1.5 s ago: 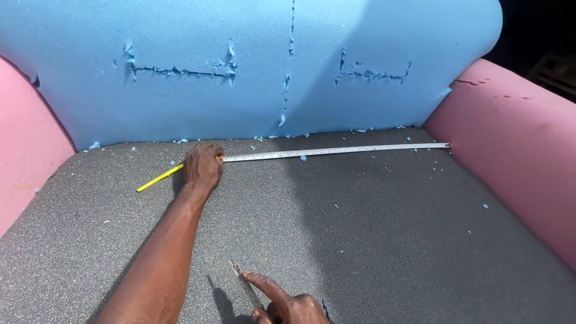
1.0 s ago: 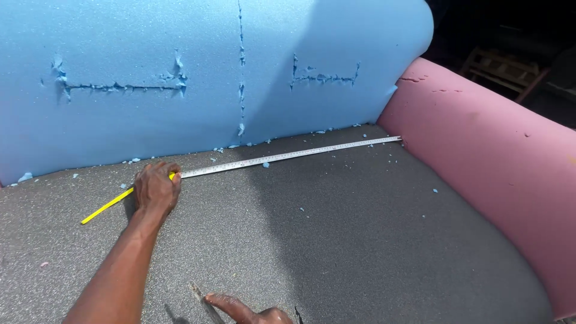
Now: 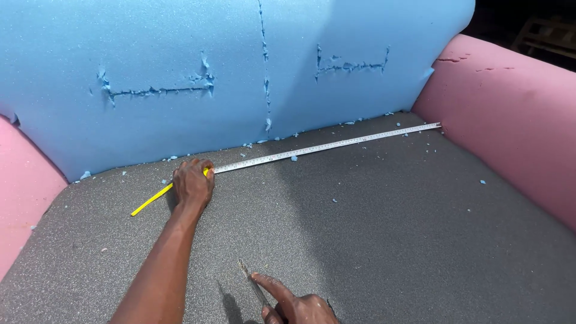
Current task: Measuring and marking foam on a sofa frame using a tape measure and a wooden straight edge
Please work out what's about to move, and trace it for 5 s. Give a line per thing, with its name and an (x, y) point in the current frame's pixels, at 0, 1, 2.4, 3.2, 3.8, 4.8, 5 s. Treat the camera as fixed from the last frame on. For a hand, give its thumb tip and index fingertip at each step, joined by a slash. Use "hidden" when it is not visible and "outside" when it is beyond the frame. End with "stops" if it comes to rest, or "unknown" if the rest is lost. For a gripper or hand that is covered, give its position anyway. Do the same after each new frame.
long thin metal blade: (262, 297) (264, 299) (285, 282) (296, 266) (290, 284) stops
right hand: (267, 308)/(257, 274) (272, 309)/(258, 274) (289, 293)/(281, 254) (297, 279)/(296, 239) (293, 294)/(282, 253) stops

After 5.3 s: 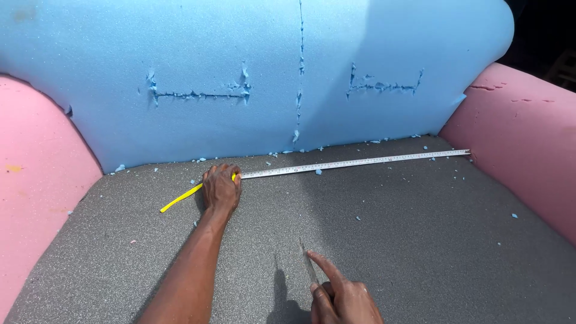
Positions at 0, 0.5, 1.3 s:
long thin metal blade: (313, 277) (351, 221) (347, 212)
right hand: (316, 282)/(309, 247) (324, 188)/(318, 177) (319, 184)/(314, 178)

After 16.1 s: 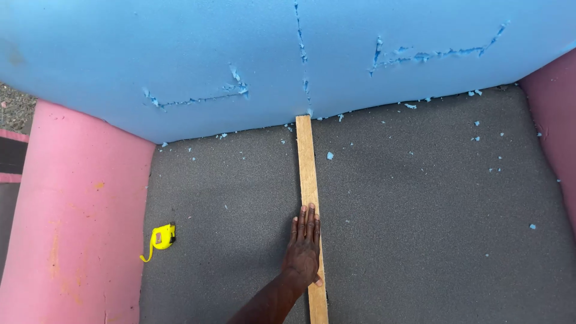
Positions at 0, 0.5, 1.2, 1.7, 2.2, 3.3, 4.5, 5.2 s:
long thin metal blade: hidden hidden (357, 262) (332, 199) (329, 174) hidden outside outside
wooden straight edge: (311, 221) (313, 215) (314, 221) (309, 221) (310, 215) (312, 255) (316, 253) (241, 291)
left hand: (319, 289)/(316, 217) (327, 281)/(316, 218) (313, 244)/(314, 212) (322, 287)/(310, 214) (323, 288)/(313, 212) (321, 284)/(315, 213) (325, 298)/(306, 254) outside

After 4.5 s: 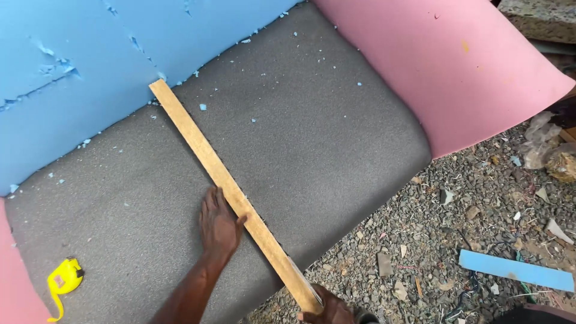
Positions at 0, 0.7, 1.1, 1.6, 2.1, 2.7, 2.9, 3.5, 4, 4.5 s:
long thin metal blade: (304, 282) outside outside outside outside outside outside outside (325, 299) (321, 298)
wooden straight edge: (236, 198) (176, 262) (119, 269) (124, 308) stops
left hand: (252, 214)/(218, 191) outside outside outside/(213, 319) outside/(241, 319) outside outside outside (257, 300)/(239, 296) (264, 294)/(236, 292)

